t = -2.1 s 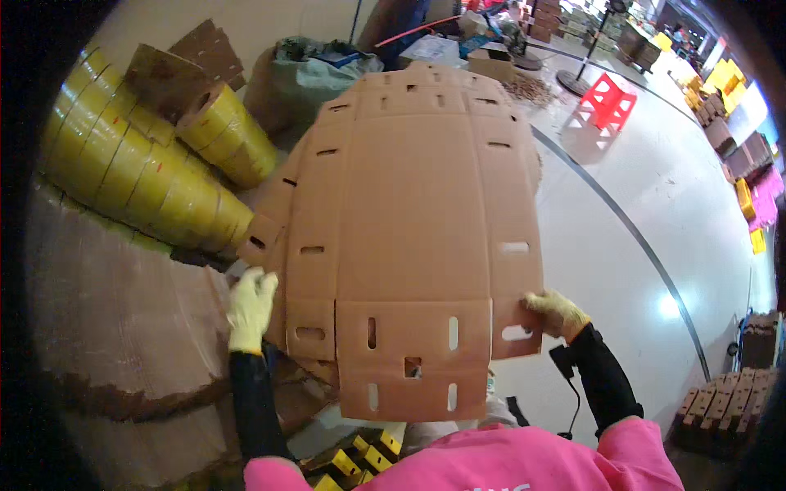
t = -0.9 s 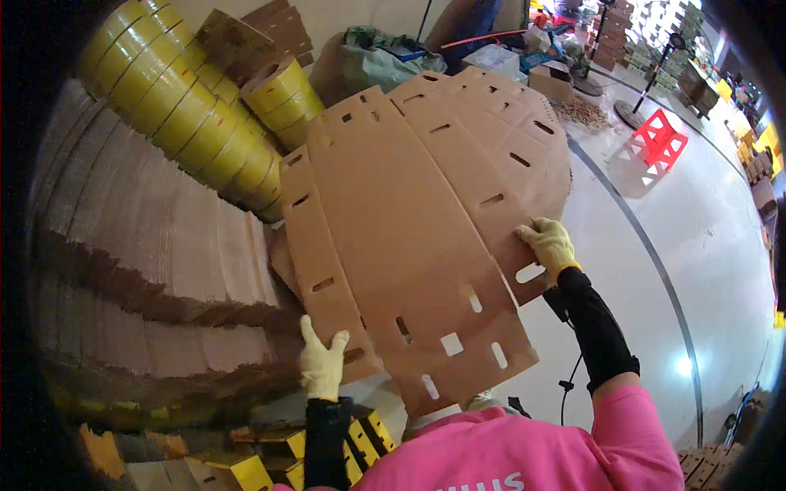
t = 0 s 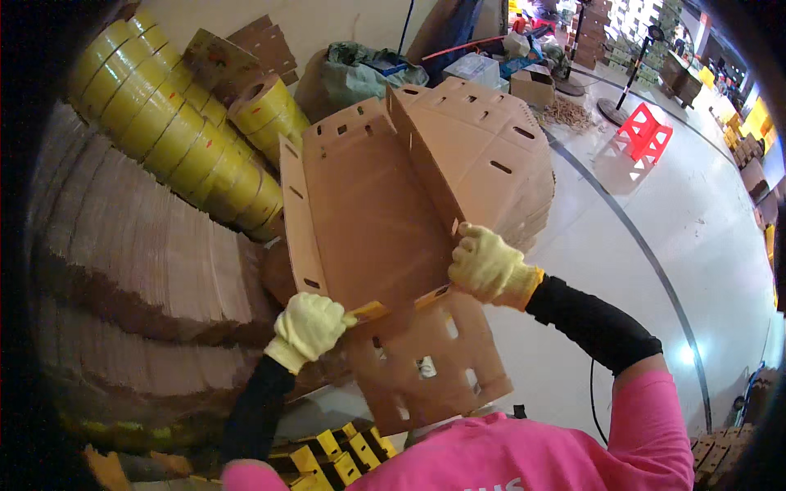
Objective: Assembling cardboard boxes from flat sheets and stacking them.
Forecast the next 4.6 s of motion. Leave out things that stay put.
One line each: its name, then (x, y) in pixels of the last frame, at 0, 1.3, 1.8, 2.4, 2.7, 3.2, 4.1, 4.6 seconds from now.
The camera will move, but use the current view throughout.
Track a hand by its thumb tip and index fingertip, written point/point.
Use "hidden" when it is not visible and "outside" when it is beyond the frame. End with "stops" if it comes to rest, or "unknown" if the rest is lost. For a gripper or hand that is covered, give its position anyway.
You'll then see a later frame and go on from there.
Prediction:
yellow-sided cardboard box: (375, 227) (356, 202) (358, 165) (345, 141) (361, 174) (355, 223) (353, 224) (351, 210)
left hand: (341, 329)/(338, 325) (284, 283)/(268, 262) (310, 234)/(288, 210) (372, 303)/(388, 269) (304, 260)/(307, 245) (438, 291)/(438, 290) (406, 284)/(407, 262) (419, 287)/(427, 271)
right hand: (458, 279)/(464, 276) (422, 244)/(440, 224) (416, 192)/(449, 141) (440, 287)/(429, 262) (428, 273)/(430, 246) (491, 287)/(473, 273) (437, 275)/(427, 254) (439, 271)/(431, 218)

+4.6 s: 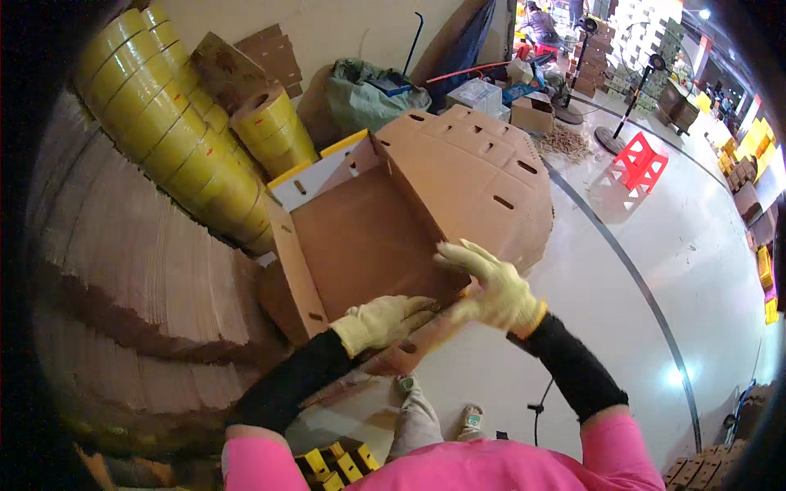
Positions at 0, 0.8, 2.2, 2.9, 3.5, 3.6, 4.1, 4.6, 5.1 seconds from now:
yellow-sided cardboard box: (362, 239) (350, 208) (404, 389) outside outside outside outside outside hidden
yellow-sided cardboard box: (473, 178) (473, 178) (473, 178) (473, 178) (473, 178) (473, 178) (473, 178) (388, 227) (393, 216)
left hand: (425, 320)/(433, 303) (360, 287)/(356, 248) (389, 473)/(388, 471) outside outside outside outside (311, 253)/(302, 238) (305, 224)/(293, 225)
right hand: (448, 307)/(443, 255) (382, 241)/(392, 183) (477, 305)/(456, 277) outside outside outside/(399, 480) (478, 401)/(472, 389) (460, 321)/(450, 324) (449, 336)/(447, 332)

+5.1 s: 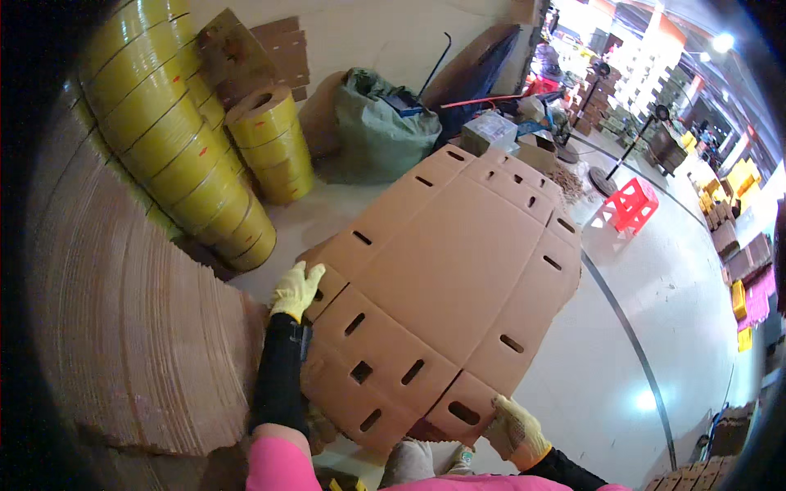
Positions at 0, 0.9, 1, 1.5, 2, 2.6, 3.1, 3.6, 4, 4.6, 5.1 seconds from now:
yellow-sided cardboard box: (442, 276) (501, 320) (502, 320) (466, 315) (484, 314) (455, 281) (465, 286) (467, 266) (412, 192) (480, 272) (528, 342)
left hand: (320, 266)/(301, 262) (418, 379)/(401, 350) (408, 382)/(393, 332) (434, 386)/(423, 373) (477, 365)/(478, 349) (411, 335)/(399, 310) (303, 361)/(323, 328) (404, 354)/(398, 316) (419, 412)/(421, 382) (358, 311)/(349, 284) (507, 397)/(509, 392)
right hand: (498, 400)/(489, 392) (544, 372)/(548, 343) (548, 369)/(547, 342) (512, 364)/(513, 360) (525, 409)/(529, 384) (485, 350)/(491, 320) (494, 338)/(502, 318) (477, 324)/(482, 289) (471, 406)/(462, 380) (444, 424)/(448, 385) (536, 426)/(532, 419)

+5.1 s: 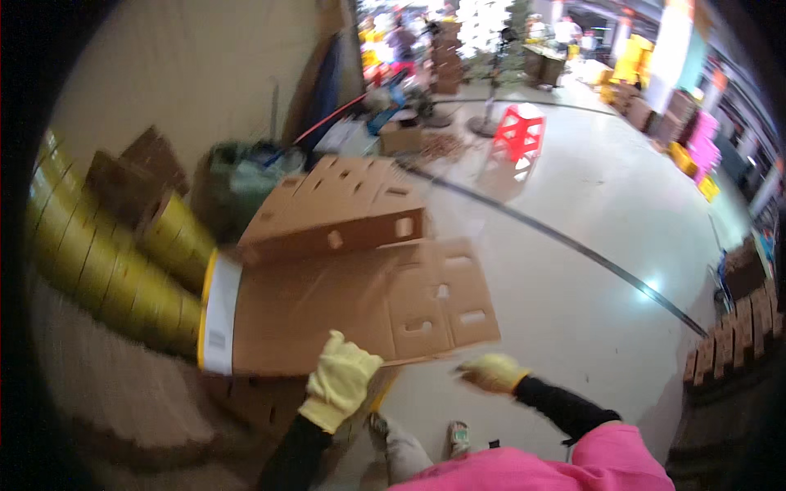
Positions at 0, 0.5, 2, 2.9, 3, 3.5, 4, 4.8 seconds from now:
yellow-sided cardboard box: (338, 307) (297, 340) (247, 304) (254, 251) (253, 245) (265, 338) outside hidden
left hand: (369, 364)/(372, 360) (298, 450)/(293, 442) (221, 380)/(220, 363) (303, 382)/(299, 358) (304, 378)/(301, 355) (314, 415)/(313, 414) outside unknown
right hand: (466, 383)/(462, 377) (406, 331)/(375, 319) (297, 313)/(312, 299) (349, 346)/(322, 337) (349, 342)/(323, 333) (369, 368)/(353, 354) (356, 437)/(343, 459) unknown

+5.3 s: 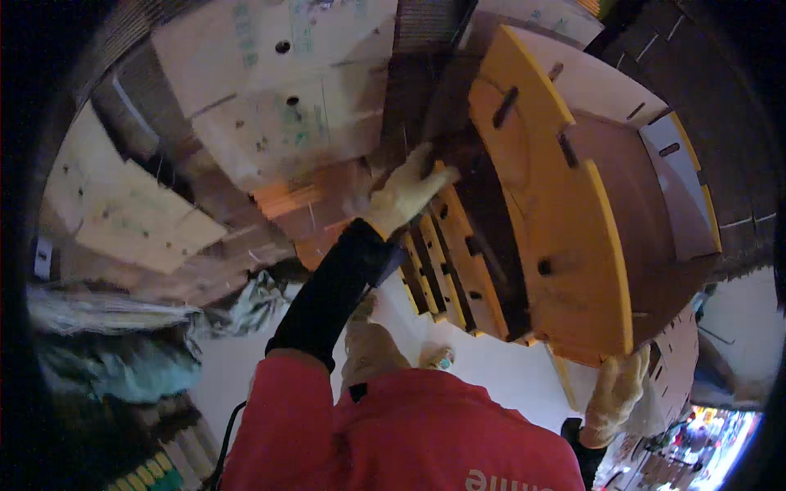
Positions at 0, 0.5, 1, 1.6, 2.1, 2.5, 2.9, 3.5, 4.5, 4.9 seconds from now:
yellow-sided cardboard box: (485, 252) (489, 261) (497, 255) (481, 234) (490, 251) (505, 261) (600, 226) stops
yellow-sided cardboard box: (596, 203) (597, 227) (599, 190) (576, 158) (572, 143) (562, 136) (574, 101) stops
yellow-sided cardboard box: (666, 370) (666, 370) (666, 370) (666, 370) (666, 370) (666, 370) (666, 370) (666, 370) (666, 388) (668, 393)
stack of yellow cardboard boxes: (442, 282) (444, 287) (448, 276) (434, 262) (433, 260) (434, 258) (467, 254) stops
left hand: (444, 170)/(425, 143) (458, 175)/(460, 163) (460, 172)/(460, 181) (440, 158)/(444, 159) (437, 144)/(441, 141) (428, 137)/(434, 126) (380, 278)/(386, 277) (632, 361)/(633, 354) (631, 348)/(630, 328) (630, 345)/(634, 321)
right hand: (607, 353)/(627, 333) (562, 373)/(579, 365) (582, 324)/(587, 327) (572, 290)/(587, 291) (565, 276)/(577, 287) (563, 295)/(592, 288) (482, 403)/(490, 398) (564, 429)/(561, 425) (623, 438)/(617, 434) (618, 437)/(613, 433)

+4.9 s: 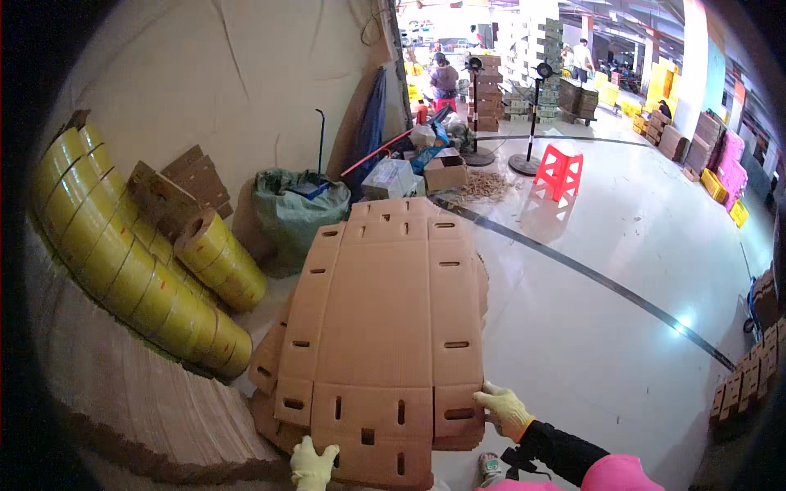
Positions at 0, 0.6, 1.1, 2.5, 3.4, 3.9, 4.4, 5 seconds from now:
yellow-sided cardboard box: (378, 319) (417, 337) (407, 358) (367, 337) (373, 292) (359, 368) (381, 363) (385, 332)
left hand: (336, 449)/(306, 440) (338, 438)/(315, 434) (370, 432)/(341, 409) (443, 378)/(447, 372) (411, 437)/(409, 408) (444, 339)/(436, 329) (386, 455)/(384, 452) (432, 381)/(429, 365)
right hand: (476, 395)/(473, 388) (525, 357)/(530, 367) (490, 355)/(496, 349) (459, 338)/(453, 309) (456, 422)/(442, 397) (447, 470)/(422, 460) (487, 363)/(465, 363) (502, 420)/(506, 386)

